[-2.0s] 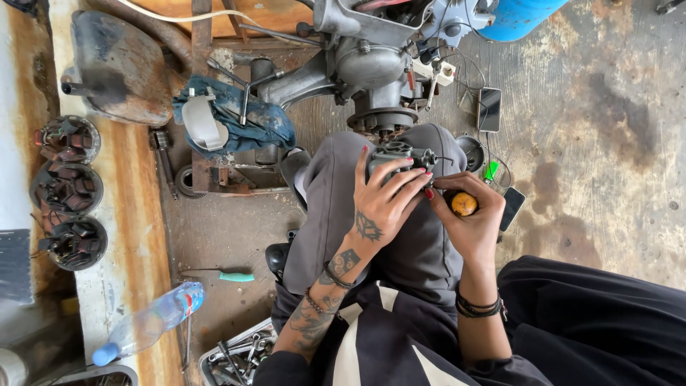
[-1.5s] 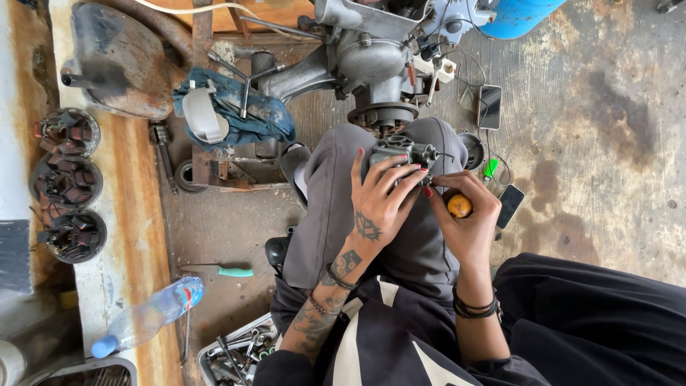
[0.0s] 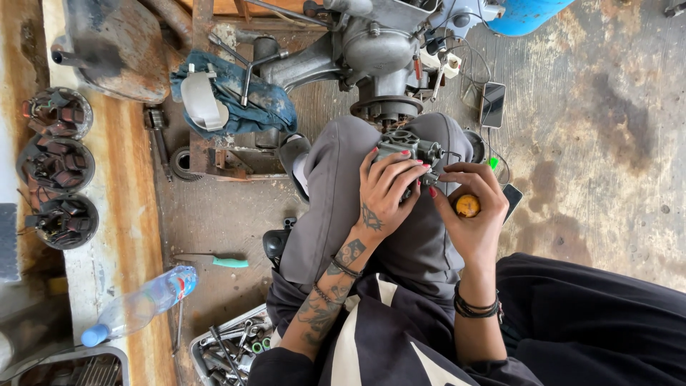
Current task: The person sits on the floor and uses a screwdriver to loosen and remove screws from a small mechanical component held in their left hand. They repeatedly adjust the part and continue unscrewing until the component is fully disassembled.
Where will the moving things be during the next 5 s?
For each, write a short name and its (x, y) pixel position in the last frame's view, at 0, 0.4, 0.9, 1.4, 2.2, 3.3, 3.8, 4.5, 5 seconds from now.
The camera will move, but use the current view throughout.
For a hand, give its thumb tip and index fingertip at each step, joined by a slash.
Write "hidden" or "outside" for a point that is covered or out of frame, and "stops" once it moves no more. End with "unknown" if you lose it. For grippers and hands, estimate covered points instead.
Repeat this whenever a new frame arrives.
screwdriver with gray and orange handle: (466, 206) (466, 205) (465, 204) (466, 205) (471, 207) (467, 204) (470, 202) (468, 242) (535, 180)
left hand: (418, 174)/(429, 166) (417, 175)/(429, 166) (415, 175)/(430, 168) (422, 176)/(431, 168) (426, 177)/(431, 167) (430, 178)/(437, 169) (436, 179)/(442, 176) (429, 225)/(428, 216) (439, 238)/(443, 231)
right hand: (432, 184)/(441, 179) (430, 186)/(441, 183) (433, 184)/(441, 183) (432, 186)/(440, 181) (432, 185)/(440, 181) (432, 185)/(442, 182) (434, 184)/(440, 183) (426, 230)/(433, 221) (548, 177)/(581, 141)

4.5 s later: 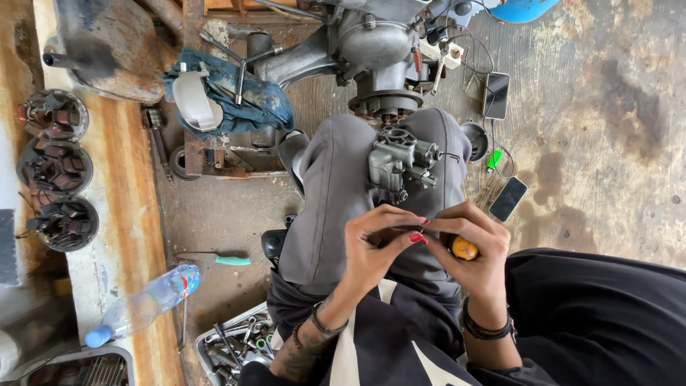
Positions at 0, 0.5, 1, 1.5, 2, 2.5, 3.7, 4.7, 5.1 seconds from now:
screwdriver with gray and orange handle: (462, 247) (531, 183) (499, 93) (460, 90) (460, 89) (459, 87) (444, 95) (520, 106) (453, 200)
small metal choke lever fitting: (424, 180) (424, 180) (423, 189) (422, 188) (420, 186) (420, 187) (422, 196) (418, 201) (414, 192)
left hand: (422, 229)/(421, 220) (434, 241)/(439, 233) (422, 204)/(432, 202) (418, 199)/(424, 202) (420, 199)/(424, 202) (419, 200)/(424, 203) (419, 206)/(423, 210) (400, 206)/(402, 213) (396, 209)/(399, 218)
right hand: (419, 233)/(426, 224) (544, 180)/(579, 143) (538, 40)/(546, 37) (464, 44)/(482, 29) (455, 41)/(476, 25) (451, 41)/(471, 24) (432, 56)/(438, 39) (412, 148)/(415, 130) (414, 206)/(421, 187)

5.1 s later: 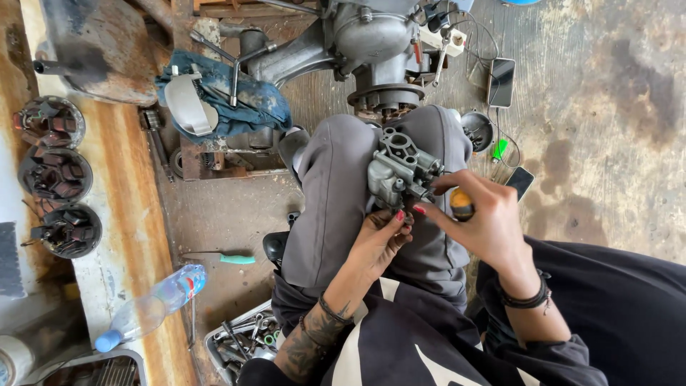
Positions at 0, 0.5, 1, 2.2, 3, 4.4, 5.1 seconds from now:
screwdriver with gray and orange handle: (461, 200) (445, 198) (443, 199) (416, 189) (510, 204) (434, 233) (430, 226)
left hand: (402, 208)/(405, 217) (402, 202)/(407, 211) (400, 203)/(407, 211) (395, 149)/(368, 130) (363, 156)/(367, 146) (404, 169)/(374, 173) (404, 163)/(376, 171)
right hand: (420, 207)/(427, 188) (419, 196)/(429, 193) (416, 194)/(429, 195) (402, 192)/(409, 182) (506, 196)/(515, 182) (448, 247)/(435, 233) (446, 235)/(425, 225)

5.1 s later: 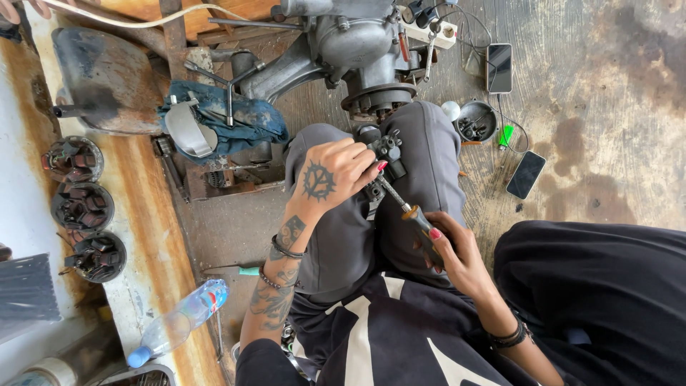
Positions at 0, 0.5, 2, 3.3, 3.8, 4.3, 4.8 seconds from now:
screwdriver with gray and orange handle: (418, 220) (405, 220) (458, 96) (362, 100) (358, 93) (356, 108) (355, 100)
gray metal carburetor: (384, 163) (384, 161) (382, 172) (391, 175) stops
left hand: (382, 161)/(358, 173) (381, 153)/(358, 168) (379, 210)/(403, 205) (391, 202)/(406, 202) (396, 205)/(406, 205) (398, 207)/(395, 227) (392, 207)/(407, 209)
right hand: (433, 228)/(414, 219) (419, 228)/(403, 221) (483, 71)/(488, 36) (350, 65)/(345, 50) (347, 69)/(349, 39) (338, 83)/(336, 66) (341, 72)/(341, 50)

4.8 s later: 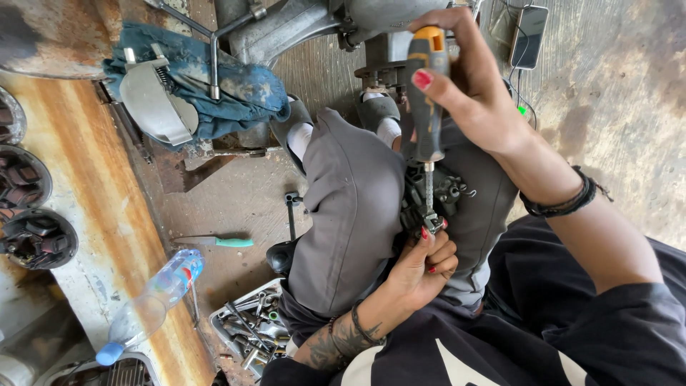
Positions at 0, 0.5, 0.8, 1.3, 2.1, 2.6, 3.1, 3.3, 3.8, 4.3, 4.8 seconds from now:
screwdriver with gray and orange handle: (428, 118) (520, 93) (591, 190) (584, 175) (526, 158) (493, 183) (566, 110) (618, 72) outside (668, 179) outside
gray metal carburetor: (430, 197) (431, 193) (431, 193) (431, 193) (431, 193) (433, 196) (453, 136) (500, 81) (601, 141) (586, 154) (611, 164)
small metal choke lever fitting: (432, 223) (457, 259) (429, 284) (393, 288) (383, 277) (406, 272) (368, 260) (373, 262) (461, 132) (449, 135) (393, 107)
left hand: (426, 231)/(439, 230) (469, 273)/(468, 265) (439, 306)/(441, 279) (405, 304)/(407, 280) (398, 289)/(398, 274) (418, 280)/(415, 263) (379, 267)/(377, 254) (389, 267)/(386, 255) (472, 140)/(458, 134) (464, 139)/(449, 143) (414, 117)/(404, 109)
right hand: (416, 76)/(417, 35) (583, 30)/(558, 16) (582, 154)/(549, 136) (546, 175)/(552, 155) (490, 182)/(509, 137) (467, 192)/(476, 181) (507, 126)/(528, 122) (558, 71)/(577, 75) (643, 133)/(661, 145) (605, 156)/(626, 164) (652, 157)/(673, 171)

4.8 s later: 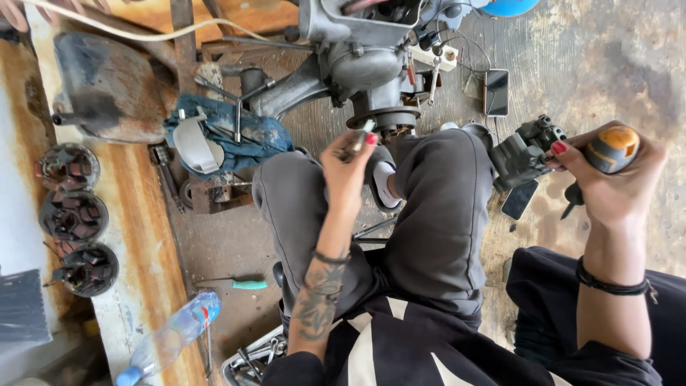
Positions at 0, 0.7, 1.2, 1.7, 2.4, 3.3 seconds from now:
screwdriver with gray and orange handle: (603, 157) (399, 274) (439, 282) (452, 276) (453, 303) (455, 270)
gray metal carburetor: (526, 153) (362, 276) (394, 273) (416, 302) hidden hidden
small metal choke lever fitting: (362, 133) (294, 201) (342, 207) (382, 242) (408, 283) (422, 293)
left hand: (378, 138)/(372, 134) (290, 204)/(317, 202) (334, 211)/(356, 219) (370, 240)/(403, 249) (395, 280)/(429, 286) (421, 305)/(437, 268)
right hand: (552, 144)/(568, 150) (383, 290)/(387, 279) (422, 294)/(427, 281) (412, 267)/(436, 244) (411, 285)/(424, 278) (427, 291)/(425, 272)

